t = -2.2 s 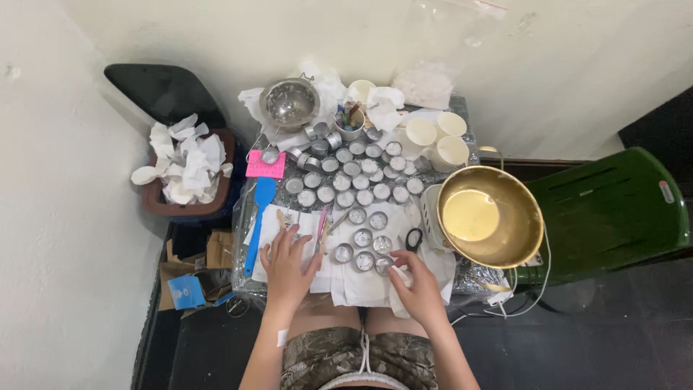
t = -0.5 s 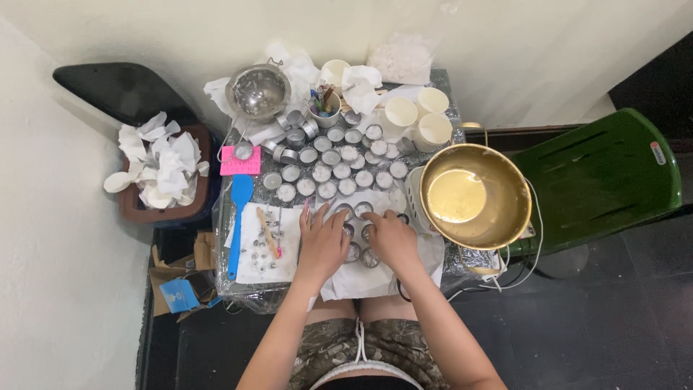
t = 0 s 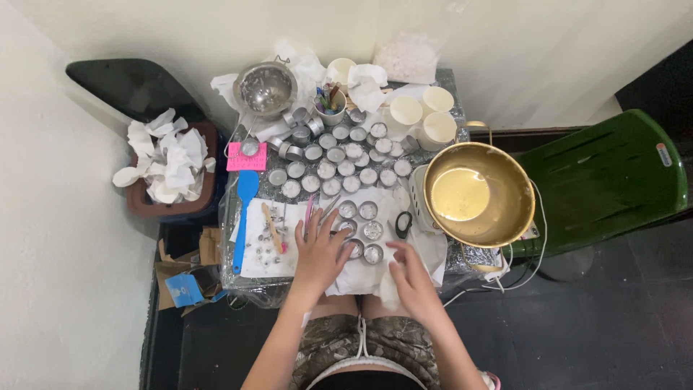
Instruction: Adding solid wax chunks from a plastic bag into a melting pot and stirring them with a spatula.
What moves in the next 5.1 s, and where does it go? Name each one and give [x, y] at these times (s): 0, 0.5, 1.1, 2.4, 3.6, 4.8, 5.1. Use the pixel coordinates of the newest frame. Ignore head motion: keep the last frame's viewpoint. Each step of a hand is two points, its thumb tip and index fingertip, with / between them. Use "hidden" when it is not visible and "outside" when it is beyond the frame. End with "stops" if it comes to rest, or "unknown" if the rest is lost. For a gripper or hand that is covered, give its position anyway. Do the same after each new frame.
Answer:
clear zip bag of wax chunks: [412, 47] [412, 47] [412, 47] [419, 51] [333, 199] [342, 205] [338, 206]
white paper tissue: [389, 288] [349, 269] [347, 127] [311, 142] stops
left hand: [353, 247]/[348, 232] [339, 265]/[343, 255] [350, 136]/[340, 120] [391, 70]/[382, 64] [268, 230]/[296, 210] [287, 230]/[308, 210] [293, 225]/[296, 207]
right hand: [392, 265]/[389, 245] [357, 274]/[358, 253] [391, 281]/[381, 248] outside [408, 175]/[423, 152] [407, 157]/[414, 129] [427, 160]/[433, 163]

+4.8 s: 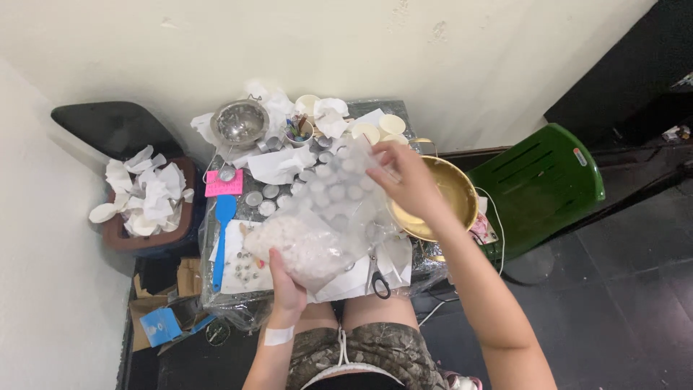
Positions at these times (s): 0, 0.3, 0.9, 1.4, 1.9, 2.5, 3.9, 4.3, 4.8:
clear zip bag of wax chunks: [319, 222] [316, 223] [290, 211] [298, 219] [320, 236] [320, 240] [300, 231] [298, 231] [307, 233]
long white plastic spoon: hidden hidden hidden hidden hidden hidden [396, 241] [378, 215] [462, 227]
left hand: [270, 251]/[289, 233] [275, 245]/[278, 230] [235, 251]/[255, 229] [240, 255]/[260, 232] [259, 252]/[281, 234] [271, 256]/[291, 243] [249, 246]/[271, 231] [251, 246]/[273, 232] [257, 246]/[279, 233]
right hand: [371, 172]/[375, 149] [386, 173]/[393, 176] [448, 263]/[462, 244] [478, 250]/[477, 245] [432, 225]/[426, 215] [400, 219]/[399, 207] [413, 261]/[413, 256] [399, 241]/[399, 233] [529, 258]/[523, 250]

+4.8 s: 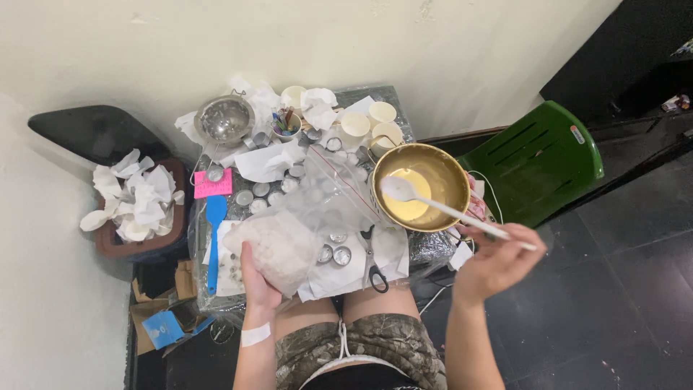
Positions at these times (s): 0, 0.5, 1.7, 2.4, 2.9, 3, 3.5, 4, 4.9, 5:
clear zip bag of wax chunks: [295, 227] [342, 203] [354, 173] [329, 179] [320, 181] [319, 181] [323, 186] [331, 189] [353, 193] [350, 187]
long white plastic spoon: [449, 211] [392, 190] [462, 164] [476, 188] [479, 186] [482, 182] [485, 181] [451, 170] [402, 187] [414, 183]
left hand: [244, 244]/[267, 229] [295, 200]/[319, 194] [309, 165]/[330, 163] [280, 181]/[307, 173] [269, 186]/[296, 177] [269, 186]/[295, 178] [273, 187]/[300, 181] [287, 188]/[309, 181] [310, 189]/[324, 182] [307, 187]/[325, 181]
right hand: [518, 239]/[513, 231] [440, 180]/[432, 172] [524, 169]/[515, 166] [525, 189]/[520, 186] [526, 196]/[522, 191] [528, 197]/[524, 191] [548, 192]/[542, 189] [515, 170]/[507, 168] [445, 179]/[435, 174] [460, 179]/[451, 176]

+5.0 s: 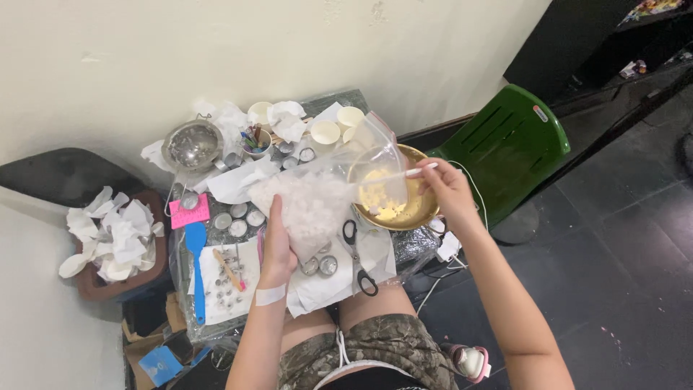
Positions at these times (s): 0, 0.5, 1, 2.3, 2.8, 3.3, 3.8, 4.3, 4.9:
clear zip bag of wax chunks: [319, 193] [321, 192] [301, 195] [328, 204] [314, 197] [282, 200] [262, 208] [241, 217] [247, 218]
long white plastic spoon: [381, 180] [456, 154] [444, 174] [381, 192] [422, 164] [441, 172] [448, 184] [357, 237] [340, 234]
left hand: [276, 198]/[295, 190] [277, 198]/[294, 192] [253, 203]/[281, 192] [281, 204]/[302, 196] [269, 202]/[291, 194] [231, 214]/[258, 198] [208, 235]/[236, 212] [208, 255]/[227, 230] [213, 255]/[233, 232]
right hand: [424, 170]/[415, 168] [514, 157]/[504, 154] [488, 185]/[484, 177] [418, 177]/[411, 171] [478, 161]/[469, 161] [487, 189]/[481, 184] [502, 197]/[495, 193] [390, 260]/[389, 253] [365, 258]/[368, 248]

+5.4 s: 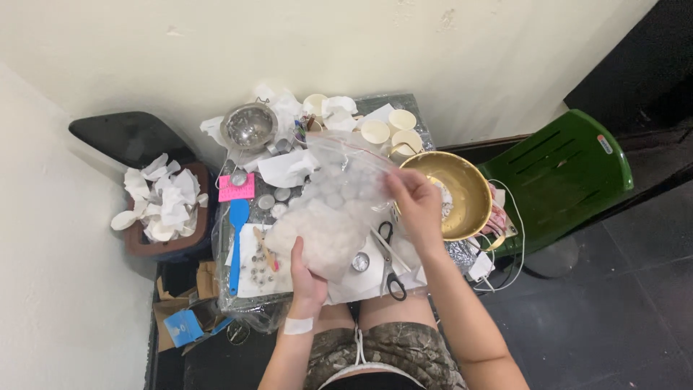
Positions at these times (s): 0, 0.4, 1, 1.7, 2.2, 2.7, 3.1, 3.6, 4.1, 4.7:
clear zip bag of wax chunks: [334, 211] [334, 183] [316, 151] [321, 139] [318, 99] [352, 44] [369, 74] [373, 68] stops
gold melting pot: [445, 196] [445, 196] [445, 196] [445, 196] [445, 196] [445, 196] [445, 196] [445, 196] [439, 185] [437, 182]
left hand: [297, 240]/[316, 226] [256, 233]/[268, 213] [249, 111]/[257, 106] [291, 80]/[290, 81] [299, 31]/[299, 29] outside [339, 38]/[314, 16] [380, 147]/[379, 138] [384, 153]/[382, 156] [363, 194]/[357, 188]
right hand: [392, 179]/[388, 174] [376, 125]/[372, 127] [363, 94]/[359, 96] [305, 82]/[308, 81] [330, 39]/[338, 27] outside [389, 22]/[378, 19] [463, 144]/[467, 118] [496, 210]/[501, 198] [470, 231]/[475, 226]

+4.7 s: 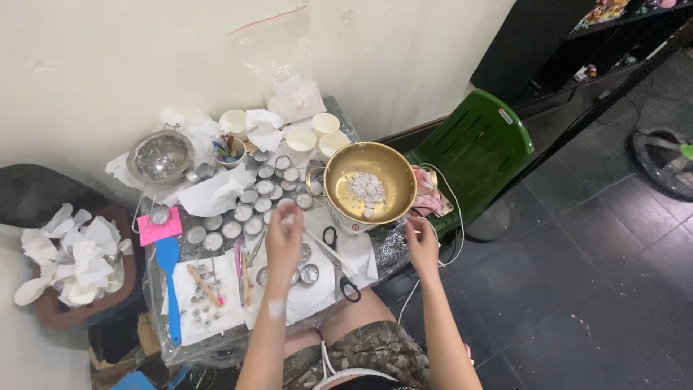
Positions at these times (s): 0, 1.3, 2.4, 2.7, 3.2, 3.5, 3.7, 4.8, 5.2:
left hand: [300, 213]/[294, 207] [350, 284]/[345, 264] [312, 282]/[305, 272] [288, 277]/[277, 265] [275, 283]/[271, 272] [285, 283]/[278, 272] [290, 282]/[277, 268] [179, 300]/[166, 299] [179, 291]/[168, 291]
right hand: [411, 222]/[415, 217] [381, 236]/[399, 223] [386, 231]/[395, 222] [383, 234]/[396, 225] [320, 290]/[326, 276] [323, 281]/[324, 275] [324, 278]/[325, 270] [345, 268]/[342, 258] [298, 280]/[288, 282]

